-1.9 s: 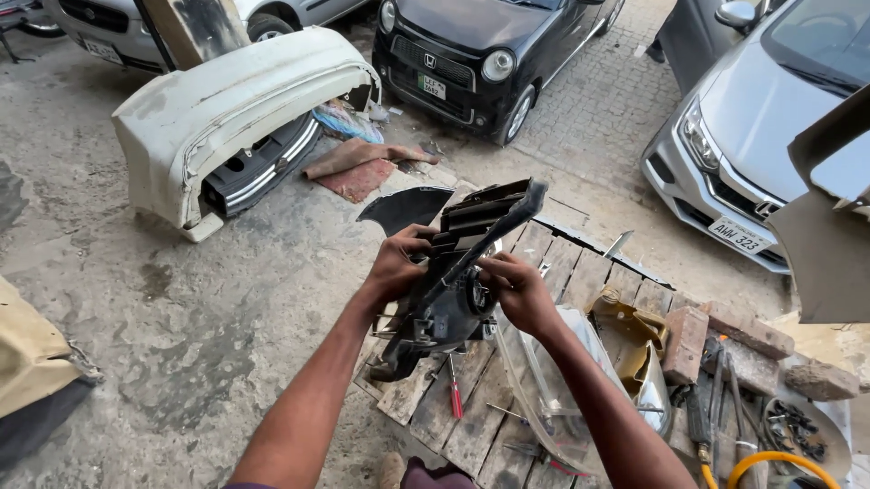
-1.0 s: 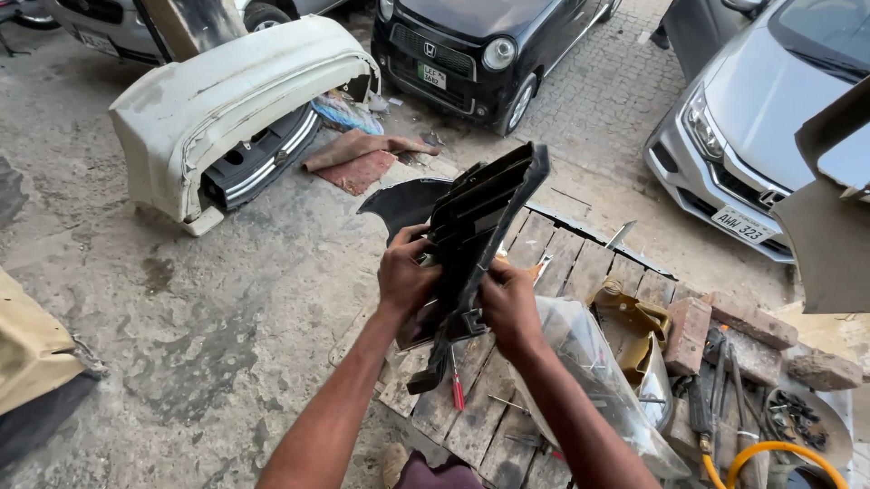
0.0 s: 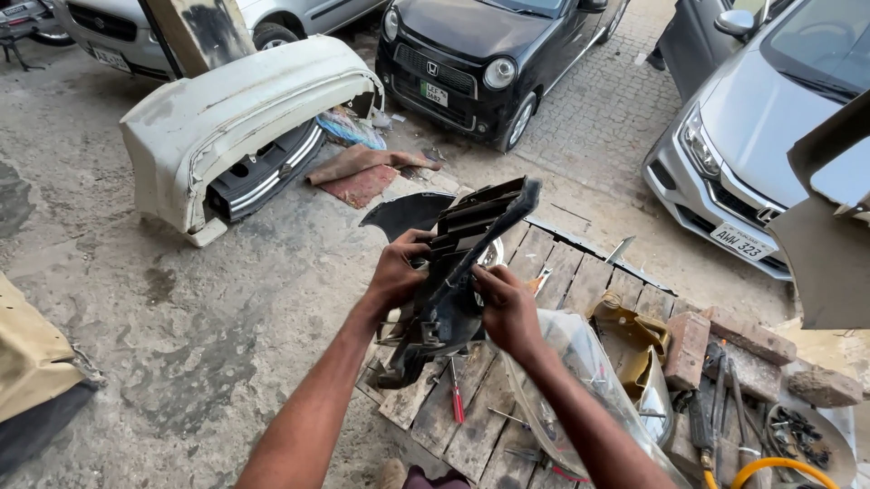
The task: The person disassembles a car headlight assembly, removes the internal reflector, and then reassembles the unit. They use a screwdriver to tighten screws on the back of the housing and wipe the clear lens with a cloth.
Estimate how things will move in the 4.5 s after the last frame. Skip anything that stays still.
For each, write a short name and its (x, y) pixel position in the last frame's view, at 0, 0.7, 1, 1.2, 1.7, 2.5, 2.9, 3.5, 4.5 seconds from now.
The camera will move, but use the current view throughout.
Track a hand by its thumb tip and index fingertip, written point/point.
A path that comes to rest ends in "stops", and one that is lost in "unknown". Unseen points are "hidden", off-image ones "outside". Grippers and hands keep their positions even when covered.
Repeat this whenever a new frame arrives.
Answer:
black headlight housing with chrome reflector: (453, 278) (461, 282) (460, 280) (469, 276) (454, 276) (525, 278) (516, 304) (458, 290) (433, 284)
left hand: (437, 267)/(441, 265) (440, 270)/(444, 266) (438, 268)/(445, 264) (444, 272)/(449, 266) (443, 271)/(444, 264) (459, 266)/(463, 233) (437, 300)/(407, 251) (391, 276)/(372, 273) (478, 253)/(478, 261)
right hand: (478, 286)/(466, 269) (491, 286)/(473, 270) (488, 285)/(469, 276) (476, 283)/(464, 277) (484, 284)/(481, 264) (582, 214)/(582, 245) (633, 248)/(630, 275) (603, 274)/(594, 289) (470, 294)/(489, 276)

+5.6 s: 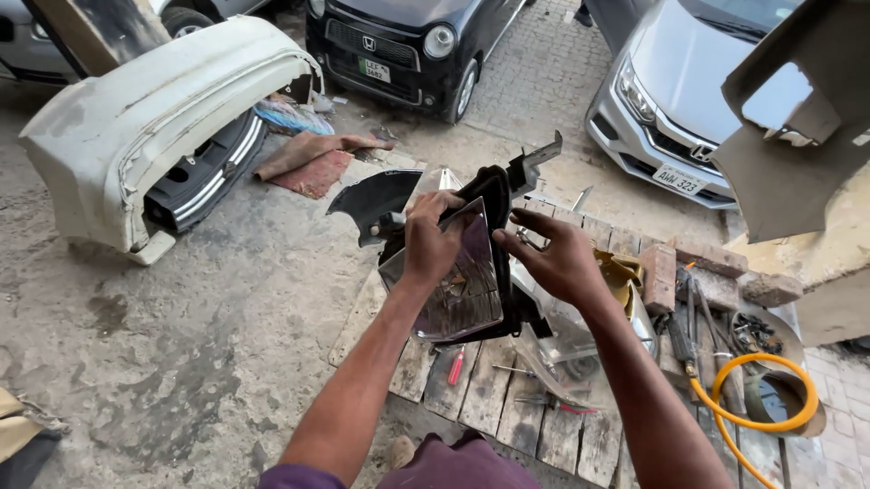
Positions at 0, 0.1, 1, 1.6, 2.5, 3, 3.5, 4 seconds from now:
left hand: (470, 208)/(465, 209) (474, 221)/(465, 222) (460, 229)/(461, 216) (445, 234)/(444, 226) (456, 240)/(458, 236) (458, 249)/(456, 242) (463, 238)/(464, 233) (472, 234)/(469, 233)
right hand: (498, 235)/(510, 211) (502, 241)/(508, 218) (498, 227)/(491, 216) (484, 230)/(480, 224) (494, 219)/(485, 217) (496, 235)/(491, 231) (504, 233)/(500, 229) (497, 219)/(491, 213)

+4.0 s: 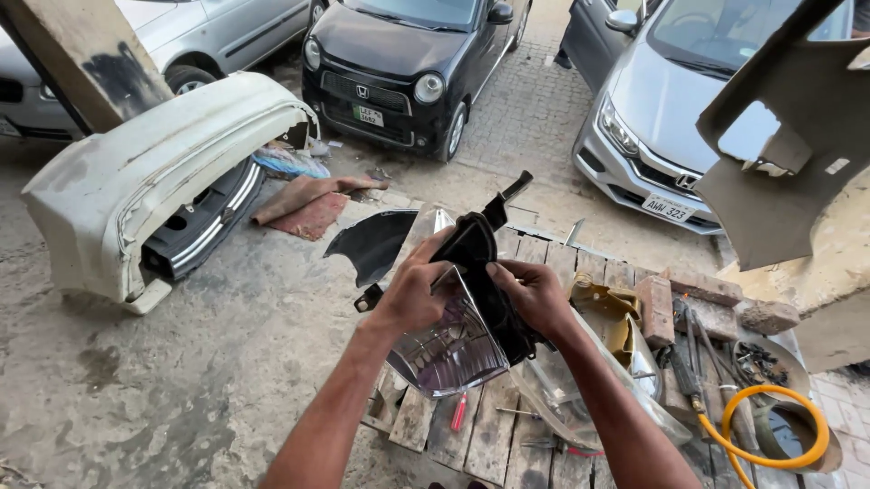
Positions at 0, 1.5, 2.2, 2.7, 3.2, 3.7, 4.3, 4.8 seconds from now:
black headlight housing with chrome reflector: (459, 310) (424, 298) (425, 296) (423, 302) (417, 310) (420, 302) (419, 305) (433, 307)
small metal hand tool: hidden hidden (493, 310) (479, 285) (462, 314) (472, 316) (477, 315) (485, 310)
left hand: (467, 281)/(464, 280) (408, 254)/(385, 243) (429, 270)/(409, 283) (431, 275)/(407, 285) (417, 268)/(397, 293) (419, 264)/(398, 280) (425, 269)/(404, 268) (438, 274)/(418, 274)
right hand: (490, 265)/(484, 259) (425, 255)/(444, 260) (483, 317)/(482, 323) (473, 283)/(465, 288) (463, 320)/(453, 301) (459, 321)/(453, 320) (472, 317)/(472, 331) (487, 305)/(483, 311)

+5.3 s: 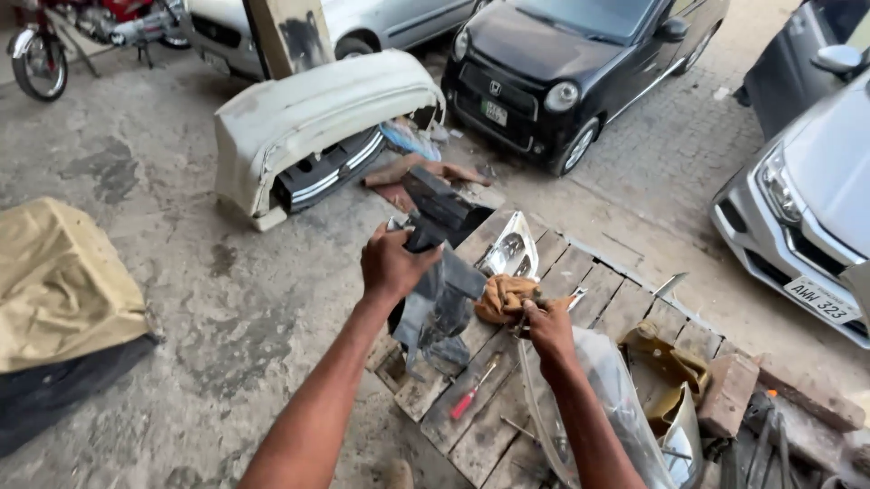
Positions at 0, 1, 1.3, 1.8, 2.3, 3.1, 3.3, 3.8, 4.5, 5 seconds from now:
black headlight housing with chrome reflector: (435, 272) (443, 273) (440, 276) (450, 275) (445, 269) (455, 275) (454, 279) (450, 274) (444, 280) (458, 280)
small metal hand tool: (530, 310) (518, 291) (512, 295) (538, 277) (523, 295) (527, 297) (511, 284) (530, 291) (519, 296) (535, 285)
left hand: (441, 242)/(424, 254) (453, 248)/(438, 248) (451, 252)/(427, 250) (462, 247)/(437, 244) (458, 244)/(433, 239) (465, 247)/(443, 245) (460, 251)/(440, 250) (457, 249)/(438, 251) (457, 251)/(438, 260) (467, 250)/(444, 247)
right hand: (526, 300)/(523, 299) (507, 288)/(501, 285) (510, 283)/(506, 283) (514, 275)/(517, 281) (515, 286)/(513, 287) (520, 289)/(514, 289) (498, 269)/(502, 274) (521, 282)/(516, 286) (517, 288)/(511, 289) (527, 275)/(525, 279)

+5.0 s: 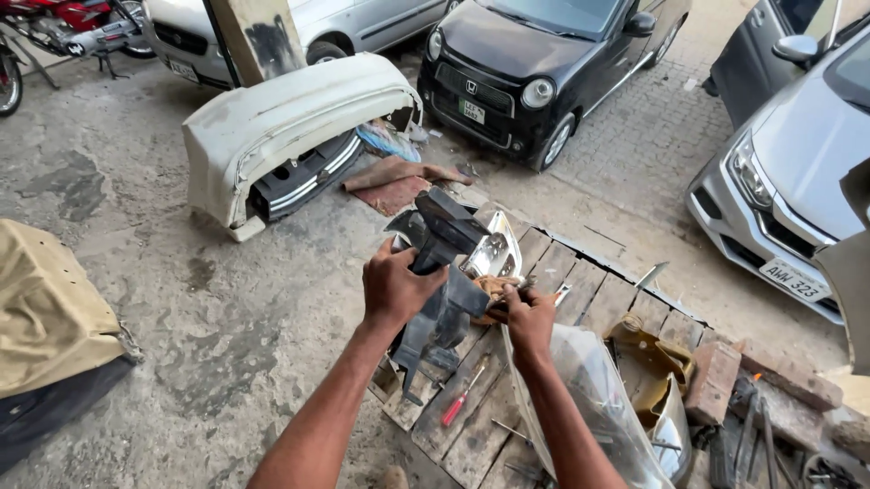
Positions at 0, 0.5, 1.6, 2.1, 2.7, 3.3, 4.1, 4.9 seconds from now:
small metal hand tool: (517, 292) (497, 291) (515, 302) (516, 308) (504, 309) (504, 303) (499, 300) (505, 304)
right hand: (507, 282)/(506, 286) (495, 283)/(498, 288) (502, 296)/(499, 299) (496, 301)/(497, 305) (490, 298)/(489, 302) (482, 298)/(483, 299) (502, 283)/(499, 294) (493, 295)/(489, 302)

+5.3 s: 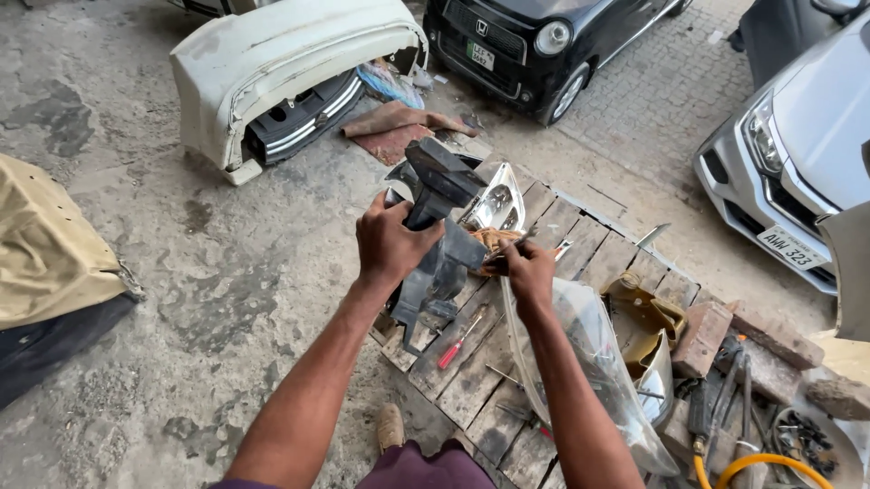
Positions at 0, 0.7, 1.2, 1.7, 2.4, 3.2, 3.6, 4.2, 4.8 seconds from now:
black headlight housing with chrome reflector: (432, 244) (443, 258) (426, 255) (430, 254) (426, 255) (430, 252) (448, 259) (428, 256) (428, 257)
small metal hand tool: (514, 247) (500, 242) (513, 269) (493, 248) (507, 266) (511, 276) (493, 238) (503, 265) (513, 242)
left hand: (442, 215)/(418, 209) (454, 225)/(434, 220) (436, 222)/(417, 225) (443, 223)/(421, 226) (434, 224)/(414, 226) (443, 222)/(417, 233) (462, 232)/(444, 228) (434, 220)/(414, 223) (434, 224)/(414, 227)
right hand: (500, 238)/(498, 247) (487, 235)/(491, 249) (502, 258)/(499, 257) (491, 234)/(491, 243) (499, 259)/(493, 260) (497, 269)/(494, 265) (483, 236)/(485, 242) (503, 257)/(497, 255) (496, 238)/(490, 243)

